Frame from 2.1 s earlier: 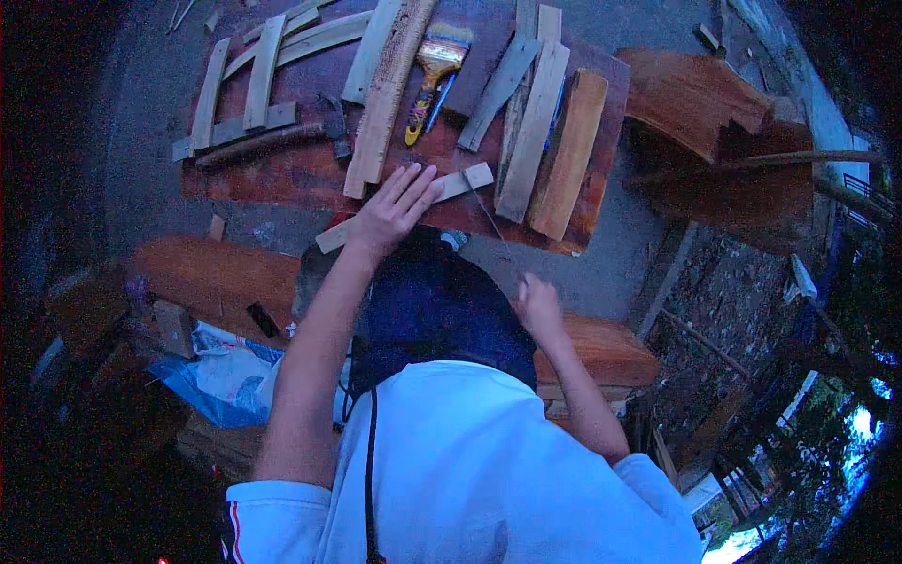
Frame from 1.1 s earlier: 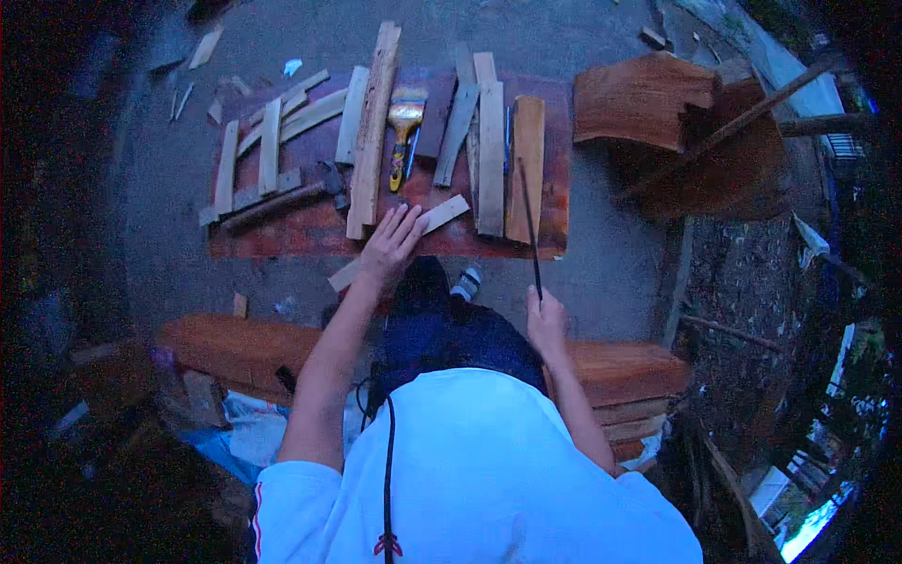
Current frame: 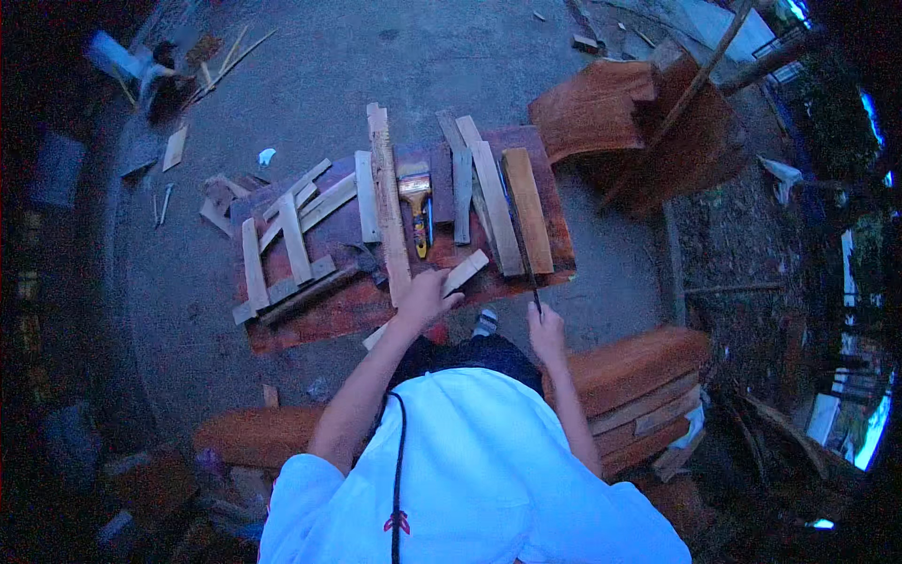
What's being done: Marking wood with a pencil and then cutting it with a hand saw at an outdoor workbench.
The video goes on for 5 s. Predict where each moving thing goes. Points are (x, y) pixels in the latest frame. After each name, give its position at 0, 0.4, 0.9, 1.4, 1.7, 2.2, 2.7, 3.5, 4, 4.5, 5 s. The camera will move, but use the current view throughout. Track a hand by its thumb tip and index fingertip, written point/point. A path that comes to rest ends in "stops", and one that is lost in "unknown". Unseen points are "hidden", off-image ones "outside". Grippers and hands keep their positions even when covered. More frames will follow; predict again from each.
small hand saw: (526, 257) (481, 290) (494, 306) (490, 301) (490, 286) (487, 294) (499, 304) (493, 305) (496, 308) (494, 304) (507, 316)
left hand: (456, 295)/(450, 271) (445, 299)/(439, 270) (453, 304)/(448, 274) (443, 311)/(459, 287) (449, 303)/(458, 280) (442, 306)/(457, 281) (444, 307)/(456, 282) (445, 309)/(459, 285) stops
right hand: (531, 308)/(531, 315) (493, 324)/(495, 329) (509, 317)/(513, 320) (509, 327)/(514, 332) (516, 317)/(520, 319) (512, 322)/(517, 324) (526, 336)/(529, 338) (521, 335)/(524, 338) (522, 334)/(527, 339) (520, 332)/(521, 333) (535, 342)/(537, 345)

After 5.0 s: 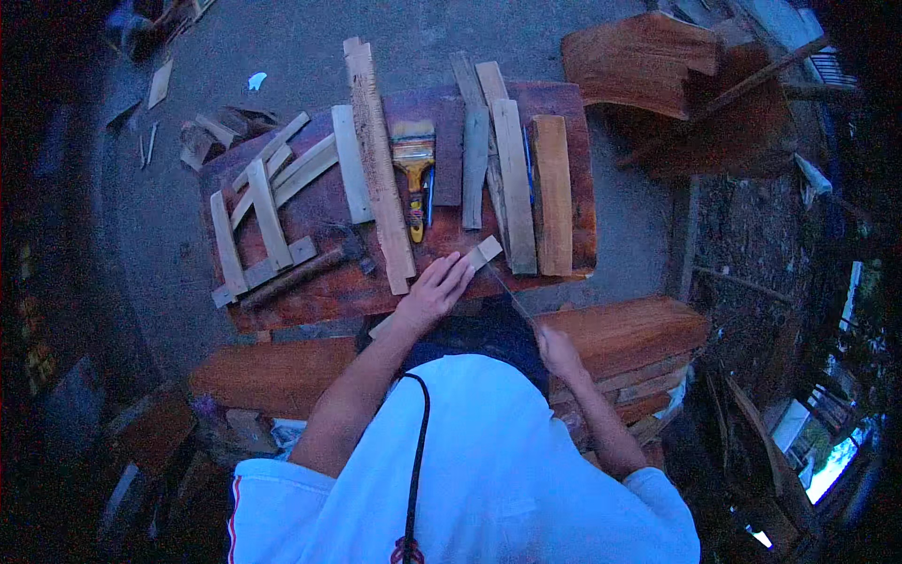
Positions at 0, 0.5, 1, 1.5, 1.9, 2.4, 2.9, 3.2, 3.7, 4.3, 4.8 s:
small hand saw: (512, 296) (495, 276) (515, 296) (501, 279) (501, 292) (485, 272) (503, 293) (504, 292) (493, 280) (489, 272) (506, 289)
right hand: (537, 331)/(539, 332) (520, 318)/(524, 321) (535, 320)/(536, 324) (525, 315)/(528, 319) (522, 326)/(527, 329) (508, 312)/(508, 311) (524, 329)/(526, 329) (527, 331)/(529, 334) (515, 318)/(518, 322) (514, 314)/(516, 315) (530, 325)/(532, 327)

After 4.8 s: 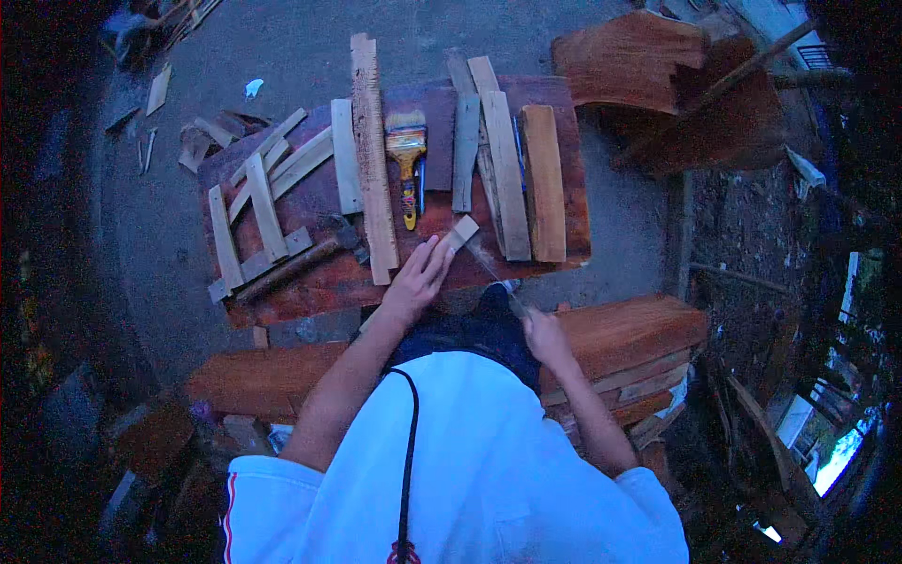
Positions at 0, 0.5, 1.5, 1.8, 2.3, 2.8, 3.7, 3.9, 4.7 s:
short pale wooden slat: (423, 274) (420, 271) (410, 286) stops
small hand saw: (499, 282) (495, 276) (493, 281) (479, 265) (472, 263) (474, 271) (485, 276) (484, 275) (495, 276)
right hand: (525, 317)/(527, 319) (519, 315)/(523, 316) (506, 312)/(512, 315) (502, 308)/(507, 313) (497, 307)/(502, 309) (495, 305)/(499, 306) (511, 312)/(513, 310) (509, 312)/(511, 311) (514, 307)/(517, 308)

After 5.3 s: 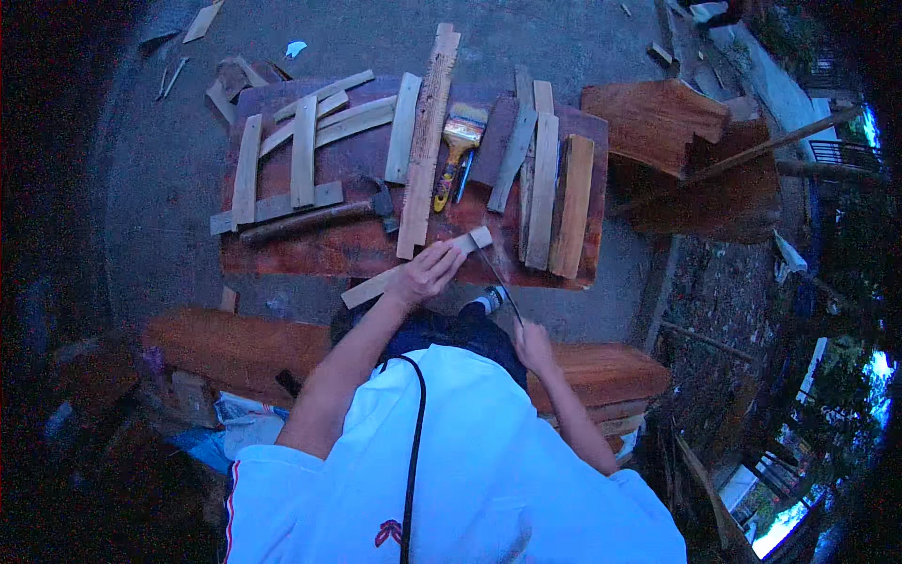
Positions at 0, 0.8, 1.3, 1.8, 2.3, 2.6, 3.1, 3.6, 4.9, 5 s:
small hand saw: (503, 288) (488, 272) (490, 277) (496, 287) (487, 263) (485, 267) (493, 289) (489, 271) (487, 268) (499, 293)
right hand: (514, 320)/(514, 323) (500, 308)/(500, 311) (506, 313)/(507, 316) (512, 321)/(511, 324) (496, 302)/(497, 303) (496, 303)/(497, 306) (507, 322)/(507, 327) (501, 311)/(502, 316) (503, 310)/(502, 314) (512, 325)/(511, 329)

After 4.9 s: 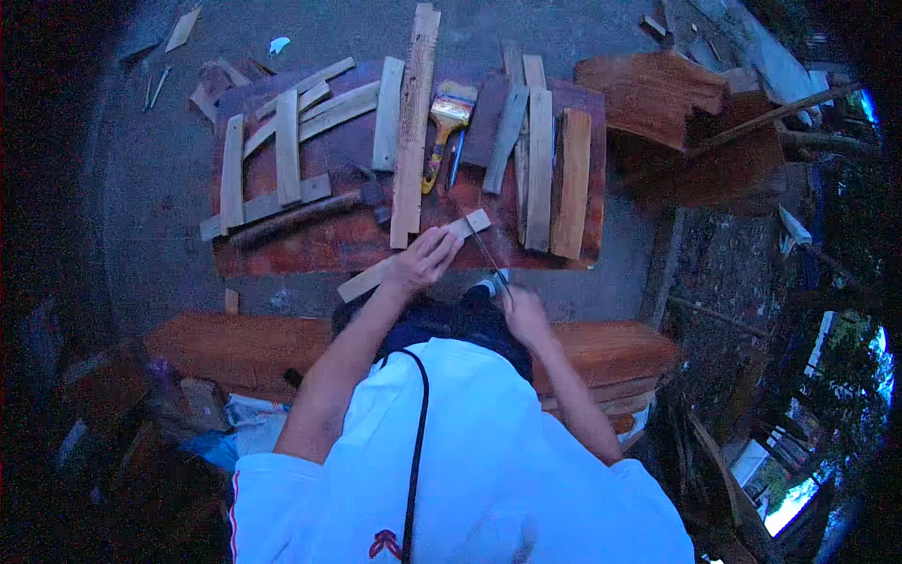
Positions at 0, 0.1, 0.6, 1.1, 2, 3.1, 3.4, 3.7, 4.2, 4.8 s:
small hand saw: (488, 254) (502, 278) (490, 256) (503, 282) (494, 281) (485, 267) (487, 266) (489, 269) (488, 273) (494, 267)
right hand: (506, 296)/(505, 300) (516, 311)/(515, 315) (506, 296)/(506, 302) (516, 315)/(516, 318) (511, 320)/(512, 322) (501, 307)/(502, 312) (501, 307)/(503, 311) (506, 309)/(506, 315) (503, 309)/(501, 311) (511, 308)/(511, 311)

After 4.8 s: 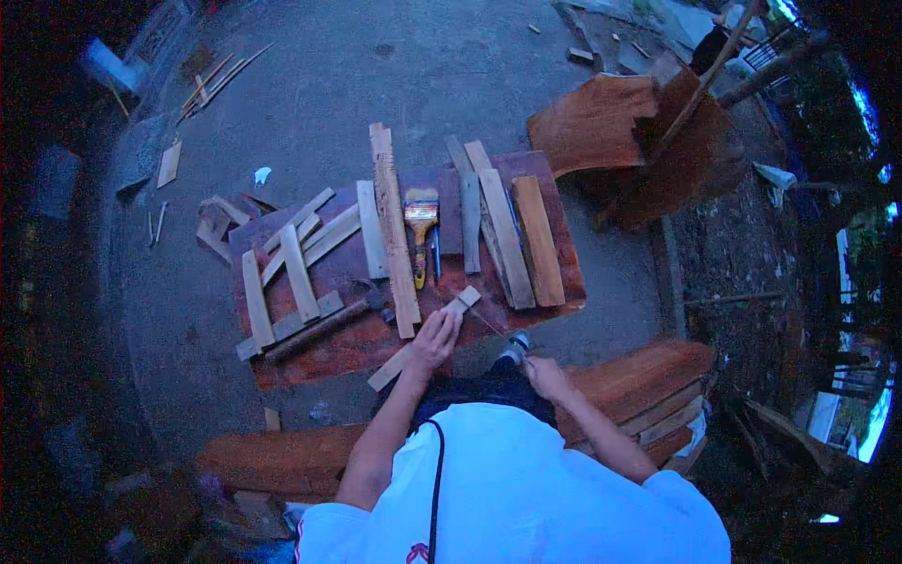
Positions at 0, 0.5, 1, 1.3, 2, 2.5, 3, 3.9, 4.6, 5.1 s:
short pale wooden slat: (424, 338) (425, 336) (425, 339) (424, 339) (423, 334) (425, 355) (426, 366) (408, 367) (407, 356) (428, 347)
small hand saw: (498, 333) (486, 321) (495, 333) (489, 327) (518, 291) (506, 259) (512, 267) stops
left hand: (447, 333)/(457, 318) (449, 334)/(459, 315) (448, 335)/(459, 316) (444, 333)/(457, 316) (453, 311)/(450, 290) (461, 317)/(463, 305) (473, 335)/(474, 336) (450, 353)/(440, 350) (450, 342)/(437, 343) (451, 342)/(435, 344)
right hand: (525, 363)/(526, 367) (507, 349)/(508, 349) (520, 362)/(520, 362) (514, 355)/(516, 359) (533, 320)/(534, 323) (526, 300)/(537, 281) (479, 332)/(482, 319) (465, 343)/(466, 323) (468, 330)/(473, 314) (477, 313)/(482, 306)

